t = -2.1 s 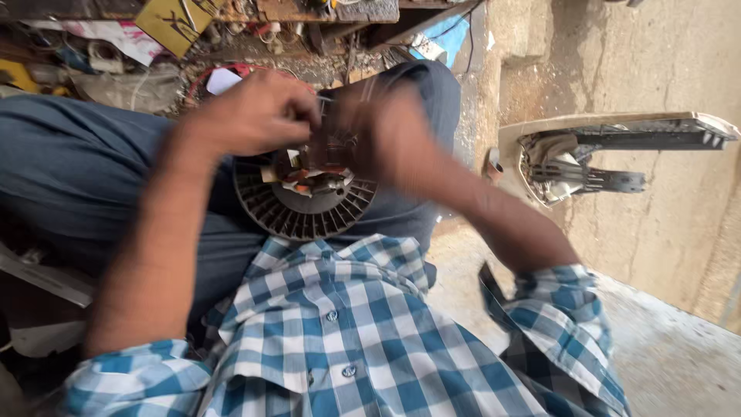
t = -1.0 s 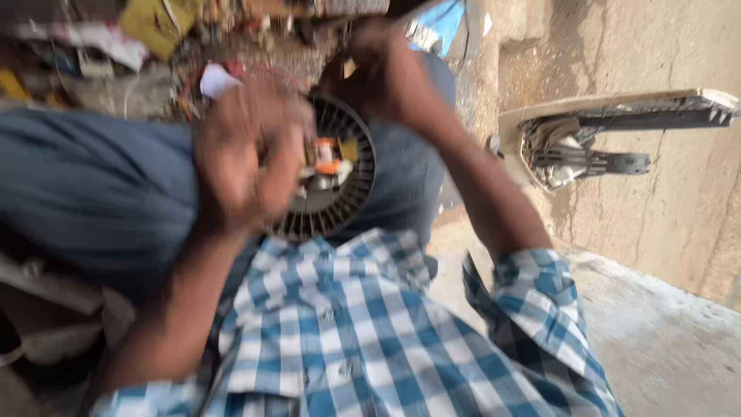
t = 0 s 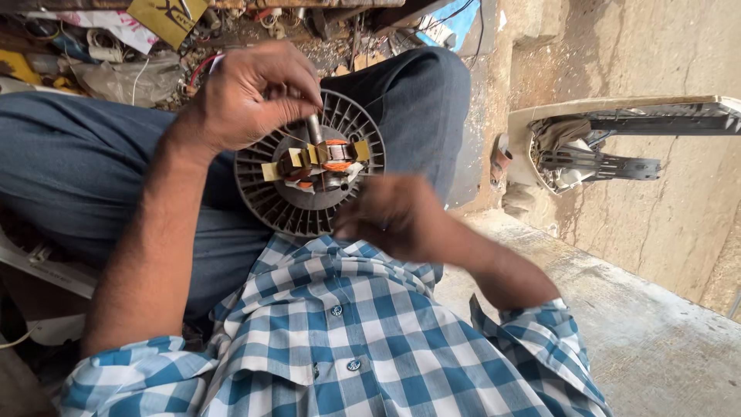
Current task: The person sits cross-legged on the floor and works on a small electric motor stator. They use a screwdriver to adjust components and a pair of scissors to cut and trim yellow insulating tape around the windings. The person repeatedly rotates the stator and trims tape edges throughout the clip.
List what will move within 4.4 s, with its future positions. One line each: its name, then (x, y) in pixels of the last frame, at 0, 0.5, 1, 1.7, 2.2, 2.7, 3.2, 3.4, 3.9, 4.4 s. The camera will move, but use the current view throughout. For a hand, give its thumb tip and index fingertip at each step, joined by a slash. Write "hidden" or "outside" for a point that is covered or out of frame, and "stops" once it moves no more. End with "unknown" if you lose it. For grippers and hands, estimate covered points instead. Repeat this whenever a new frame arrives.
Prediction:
motor stator with copper windings: (318, 161) (331, 158) (316, 159) (316, 161) (321, 162) (333, 155) (319, 166) (325, 165) (330, 158) (336, 153)
thin copper wire: (294, 137) hidden hidden hidden hidden (392, 93) (362, 53) (366, 60) (378, 76) (390, 93)
left hand: (310, 119)/(310, 112) (336, 182)/(327, 174) (328, 119)/(324, 111) (329, 124)/(331, 111) (341, 109)/(329, 94) (335, 187)/(332, 179) (332, 130)/(329, 116) (333, 145)/(331, 124) (337, 118)/(326, 109) (334, 182)/(331, 176)
right hand: (350, 224)/(350, 218) (392, 125)/(404, 121) (343, 171)/(350, 172) (350, 177)/(349, 167) (337, 78)/(342, 64) (391, 165)/(388, 156) (331, 119)/(343, 115) (371, 225)/(366, 214) (350, 79)/(358, 71) (377, 179)/(373, 171)

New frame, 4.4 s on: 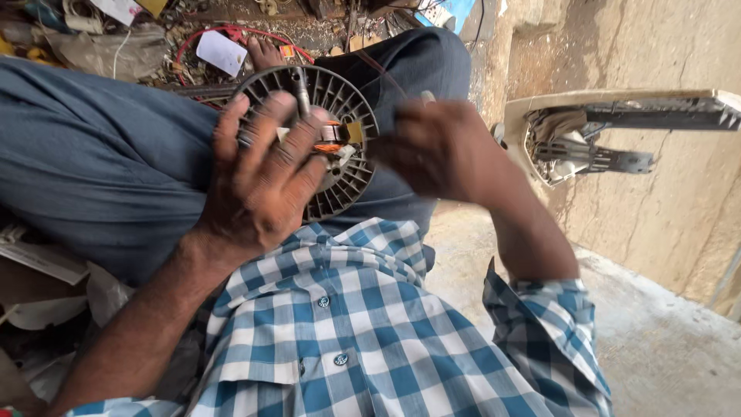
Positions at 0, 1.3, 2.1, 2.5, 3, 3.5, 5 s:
motor stator with copper windings: (324, 137) (322, 146) (315, 145) (318, 156) (316, 153) (312, 143) (319, 181)
thin copper wire: (382, 72) hidden (342, 106) hidden hidden hidden hidden
left hand: (321, 167)/(318, 160) (333, 107)/(316, 99) (323, 178)/(295, 105) (329, 188)/(308, 112) (320, 177)/(331, 158) (309, 160)/(287, 117) (329, 161)/(329, 138)
right hand: (366, 165)/(363, 156) (335, 58)/(343, 46) (351, 79)/(358, 81) (380, 107)/(382, 80) (339, 187)/(331, 136) (335, 171)/(324, 128) (369, 129)/(330, 134)

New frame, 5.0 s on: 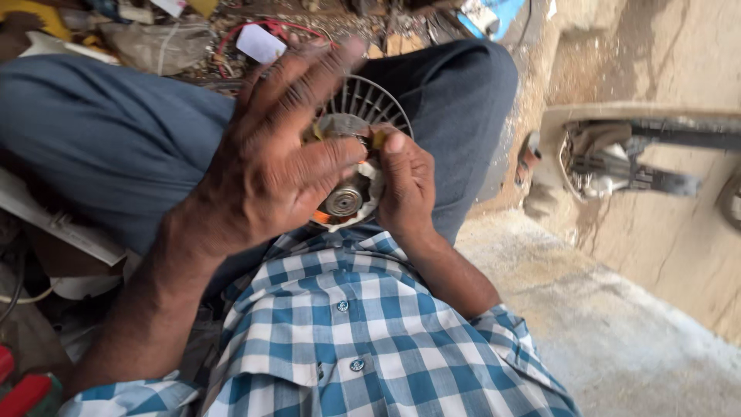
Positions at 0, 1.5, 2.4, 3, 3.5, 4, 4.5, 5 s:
motor stator with copper windings: (344, 185) (369, 147) (354, 148) stops
yellow insulation paper strip: (201, 6) (201, 6) outside outside outside (214, 27) (376, 158) (367, 157)
orange-handled scissors: hidden hidden outside outside outside (531, 120) (328, 219) (321, 216)
left hand: (355, 169)/(356, 147) (371, 176)/(368, 155) outside outside outside unknown
right hand: (399, 136)/(359, 138) (358, 172)/(363, 125) outside outside outside (516, 153)/(534, 99) (341, 272)/(316, 193) (337, 273)/(306, 193)

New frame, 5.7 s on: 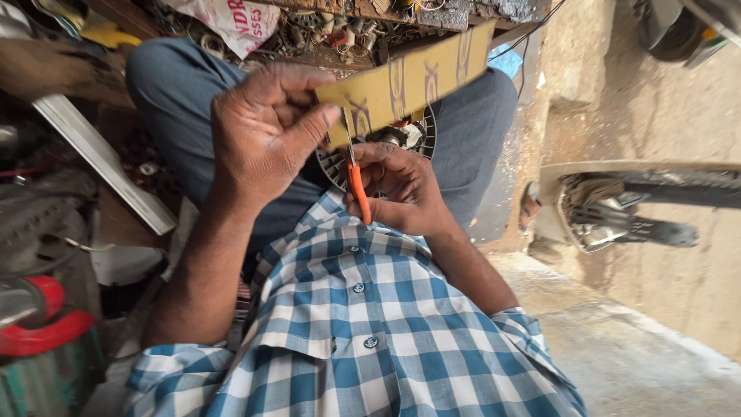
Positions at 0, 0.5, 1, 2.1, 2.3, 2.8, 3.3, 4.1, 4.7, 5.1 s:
yellow insulation paper strip: (408, 83) (419, 90) (419, 96) (381, 66) (377, 92) (382, 92) (386, 102) (399, 107) (358, 48) outside
orange-handled scissors: (355, 180) (361, 170) (368, 165) (339, 193) (346, 177) (343, 170) (345, 174) (348, 166) (349, 191) (462, 186)
small yellow insulation piece: hidden hidden hidden (271, 76) (283, 85) (293, 96) (297, 102) (308, 114) (271, 67) (267, 54)
left hand: (336, 110)/(331, 86) (340, 121)/(337, 92) (348, 121)/(340, 95) (300, 86)/(301, 69) (306, 89)/(301, 76) (316, 98)/(314, 87) (324, 106)/(321, 99) (334, 121)/(335, 105) (308, 67)/(309, 64) outside
right hand: (358, 212)/(351, 157) (364, 201)/(363, 139) (367, 192)/(372, 123) (350, 223)/(336, 164) (358, 215)/(348, 157) (354, 205)/(344, 150) (355, 200)/(352, 149) (352, 190)/(348, 149) (359, 218)/(346, 181) (451, 201)/(458, 164)

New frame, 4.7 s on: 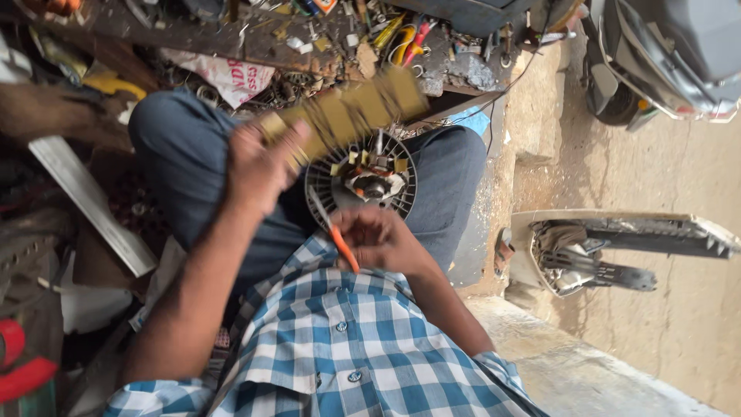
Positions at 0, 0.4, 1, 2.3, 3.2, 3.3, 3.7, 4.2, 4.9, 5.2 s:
yellow insulation paper strip: (347, 114) (345, 34) hidden (351, 29) stops
orange-handled scissors: (336, 235) (440, 228) (417, 275) (410, 214) stops
small yellow insulation piece: (270, 125) (268, 114) (265, 96) hidden (355, 217) (355, 222) (356, 225) (348, 223) stops
left hand: (303, 126)/(304, 123) (332, 31)/(330, 33) (245, 38)/(257, 48) (353, 219)/(372, 205) (336, 216)/(338, 206) (339, 220)/(341, 210) (345, 230)/(349, 221) (333, 219)/(342, 213) (331, 221)/(339, 214) (332, 220)/(334, 210)
right hand: (344, 260)/(332, 226) (429, 245)/(434, 211) (412, 302)/(412, 284) (349, 238)/(357, 214) (368, 233)/(378, 211) (367, 234)/(373, 213) (359, 237)/(357, 229) (365, 234)/(363, 224) stops

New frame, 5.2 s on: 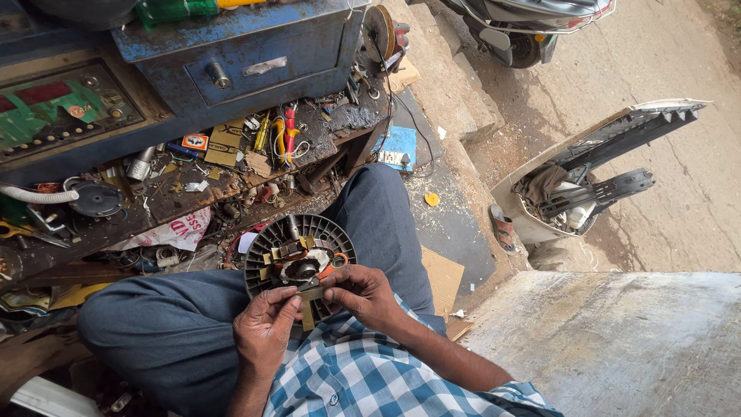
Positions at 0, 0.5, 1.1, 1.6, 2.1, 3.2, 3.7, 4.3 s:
small yellow insulation piece: (311, 293) (311, 294) (313, 292) (316, 292) (317, 286) (318, 258) (319, 257) (316, 263)
left hand: (298, 300)/(295, 291) (296, 301)/(292, 293) (299, 303)/(295, 295) (299, 303)/(297, 295) (303, 295)/(296, 281) (316, 283)/(307, 260) (318, 271)/(311, 249) (310, 278)/(271, 238)
right hand: (329, 295)/(324, 284) (331, 300)/(330, 292) (331, 298)/(329, 292) (335, 291)/(333, 285) (337, 287)/(334, 278) (327, 291)/(329, 254) (330, 280)/(333, 256) (318, 283)/(316, 260)

